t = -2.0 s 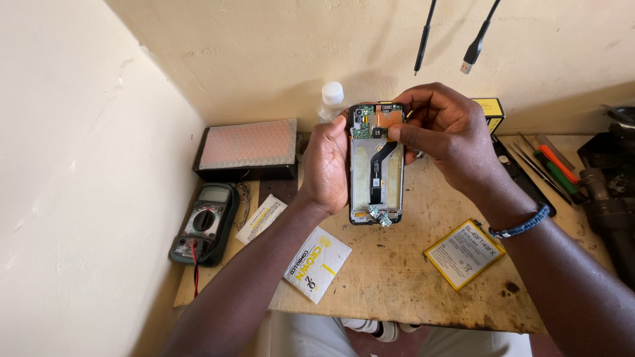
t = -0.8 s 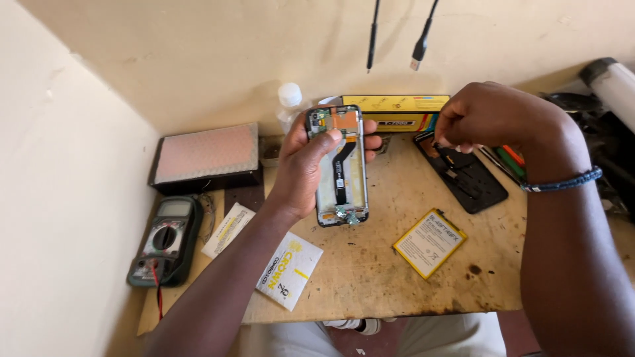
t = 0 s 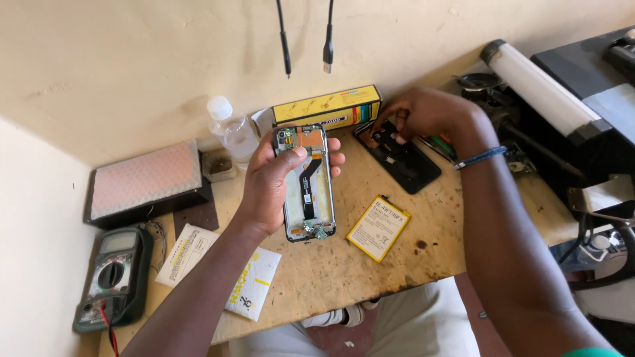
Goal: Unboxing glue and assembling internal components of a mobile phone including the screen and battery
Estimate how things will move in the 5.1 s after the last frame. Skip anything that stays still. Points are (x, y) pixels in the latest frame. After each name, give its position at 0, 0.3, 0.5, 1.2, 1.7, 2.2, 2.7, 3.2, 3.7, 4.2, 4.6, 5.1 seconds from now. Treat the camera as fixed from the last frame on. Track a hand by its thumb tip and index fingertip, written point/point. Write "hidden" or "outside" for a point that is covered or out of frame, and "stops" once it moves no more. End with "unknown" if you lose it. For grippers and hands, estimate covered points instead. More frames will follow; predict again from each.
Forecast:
opened phone chassis: (305, 183) (322, 175) (313, 177) (309, 178) (304, 176) (297, 176) (300, 172) (299, 173) stops
small black motherboard cover plate: (390, 142) (390, 142) (390, 142) (392, 142) (387, 123) (320, 96) (348, 67) (343, 78) (308, 123) (319, 118) (306, 131) (309, 116)
left hand: (304, 152)/(315, 135) (325, 141)/(328, 123) (314, 147)/(317, 129) (308, 147)/(312, 129) (302, 145)/(311, 127) (292, 142)/(298, 123) (294, 139)/(296, 118) (295, 139)/(304, 118) (298, 143)/(298, 125) (292, 138)/(294, 119) (294, 142)/(289, 118) (288, 144)/(294, 122)
right hand: (407, 139)/(374, 126) (397, 146)/(381, 127) (394, 142)/(381, 124) (395, 144)/(395, 122) (399, 113)/(399, 99) (330, 91)/(338, 85) (348, 64)/(353, 41) (337, 83)/(344, 81) (299, 154)/(310, 117) (311, 121)/(300, 114) (319, 131)/(286, 117) (315, 121)/(301, 109)

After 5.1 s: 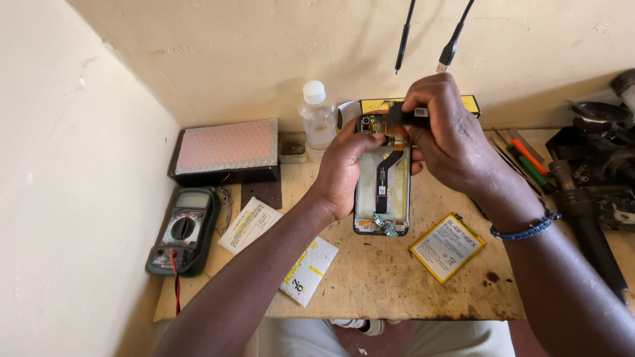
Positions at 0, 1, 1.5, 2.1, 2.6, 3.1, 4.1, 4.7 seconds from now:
opened phone chassis: (382, 175) (379, 171) (379, 171) (387, 183) (380, 168) (379, 165) (372, 159) (371, 159)
small black motherboard cover plate: (410, 116) (381, 126) (380, 127) (396, 144) (384, 126) (384, 124) (374, 115) (371, 114)
left hand: (384, 140)/(393, 119) (349, 112)/(375, 109) (367, 143)/(381, 113) (391, 158)/(418, 137) (384, 131)/(391, 115) (385, 130)/(391, 111) (375, 117)/(378, 103) (379, 126)/(377, 104)
right hand: (419, 122)/(411, 107) (402, 137)/(383, 121) (400, 137)/(381, 122) (391, 125)/(394, 127) (411, 116)/(401, 105) (408, 123)/(413, 120) (390, 126)/(385, 109) (389, 127)/(385, 107)

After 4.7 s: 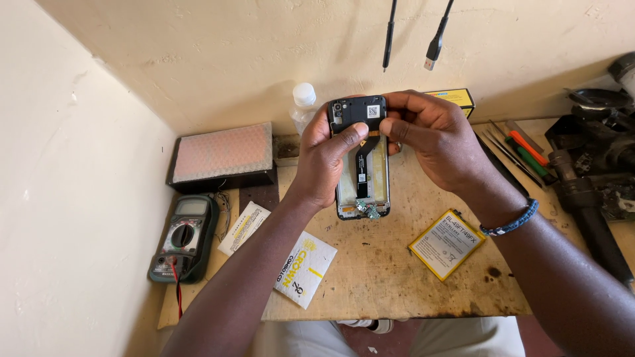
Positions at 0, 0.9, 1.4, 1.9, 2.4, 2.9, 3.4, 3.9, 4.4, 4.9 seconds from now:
opened phone chassis: (360, 159) (361, 155) (361, 156) (361, 156) (363, 157) (362, 156) (364, 159) (366, 162) (371, 160) (373, 158)
small black motherboard cover plate: (358, 114) (355, 112) (353, 112) (352, 112) (355, 114) (354, 113) (360, 116) (366, 121) (373, 129) (373, 133)
left hand: (366, 126)/(363, 104) (374, 120)/(369, 99) (365, 121)/(359, 102) (372, 123)/(364, 100) (377, 123)/(373, 102) (362, 121)/(354, 100) (370, 127)/(364, 102) (379, 127)/(372, 104) (386, 138)/(380, 108) (390, 141)/(390, 114)
right hand: (376, 126)/(371, 107) (371, 141)/(366, 120) (369, 137)/(363, 117) (367, 133)/(360, 118) (376, 137)/(368, 124) (378, 131)/(371, 111) (385, 125)/(378, 110) (396, 112)/(391, 106) (397, 119)/(397, 113) (389, 124)/(401, 118)

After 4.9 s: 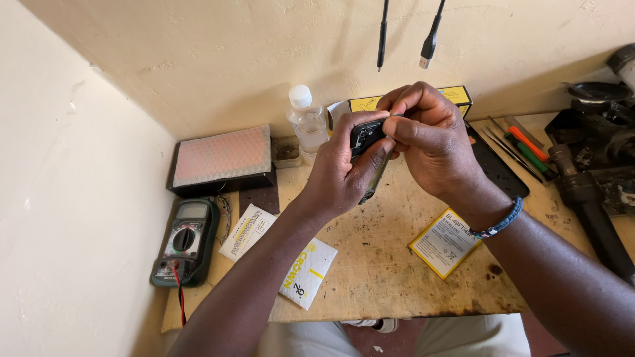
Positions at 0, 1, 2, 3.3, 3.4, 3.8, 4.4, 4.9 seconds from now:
opened phone chassis: (369, 159) (356, 156) (358, 158) (363, 165) (361, 166) (365, 172) (356, 162) (346, 155)
small black motherboard cover plate: (368, 134) (350, 115) (354, 117) (354, 121) (353, 121) (365, 128) (423, 95) (407, 103)
left hand: (386, 141)/(385, 114) (361, 117)/(352, 94) (362, 125)/(353, 91) (368, 131)/(363, 103) (366, 128)/(364, 103) (333, 106)/(384, 109) (306, 100)/(356, 103) (292, 92)/(347, 93)
right hand: (385, 124)/(397, 118) (376, 135)/(370, 98) (365, 136)/(364, 102) (489, 98)/(488, 98) (453, 96)/(456, 86) (378, 147)/(366, 109) (435, 110)/(431, 77) (423, 109)/(424, 93)

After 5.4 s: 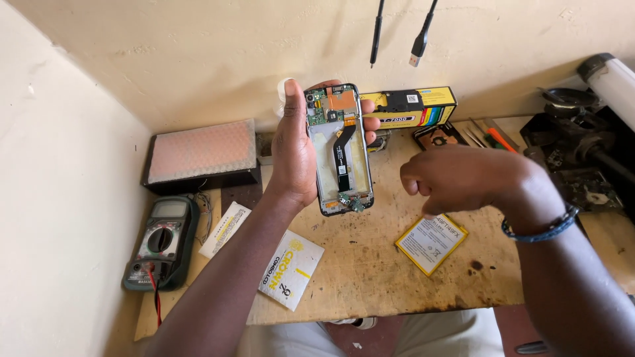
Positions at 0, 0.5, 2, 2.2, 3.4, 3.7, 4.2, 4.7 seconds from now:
yellow-edged phone battery: (432, 241) (434, 239) (393, 183) (392, 187) (341, 162) (339, 164) (334, 162) (339, 160)
left hand: (290, 87)/(339, 87) (309, 93)/(355, 96) (304, 88)/(346, 90) (296, 87)/(340, 88) (295, 91)/(338, 90) (293, 90)/(336, 87) (290, 90)/(334, 86) (338, 140)/(340, 82)
right hand: (432, 211)/(420, 196) (437, 213)/(425, 203) (399, 218)/(403, 156) (401, 185)/(403, 159) (360, 148)/(359, 125) (355, 151)/(354, 126) (347, 145)/(354, 128) (353, 136)/(353, 134)

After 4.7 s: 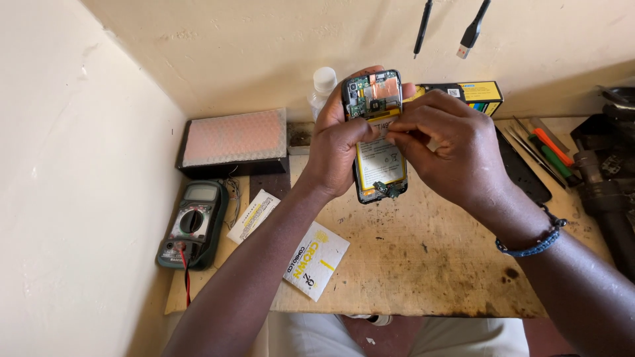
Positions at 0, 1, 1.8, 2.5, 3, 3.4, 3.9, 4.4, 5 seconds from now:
left hand: (375, 134)/(382, 74) (365, 116)/(382, 69) (374, 127)/(392, 78) (379, 122)/(393, 79) (371, 133)/(393, 77) (373, 133)/(391, 76) (372, 135)/(392, 79) (362, 137)/(387, 77) (371, 136)/(389, 76)
right hand: (391, 130)/(392, 129) (403, 113)/(385, 105) (394, 120)/(374, 117) (398, 121)/(378, 114) (390, 126)/(372, 114) (384, 127)/(374, 116) (384, 128)/(370, 113) (384, 125)/(371, 117) (387, 132)/(368, 113)

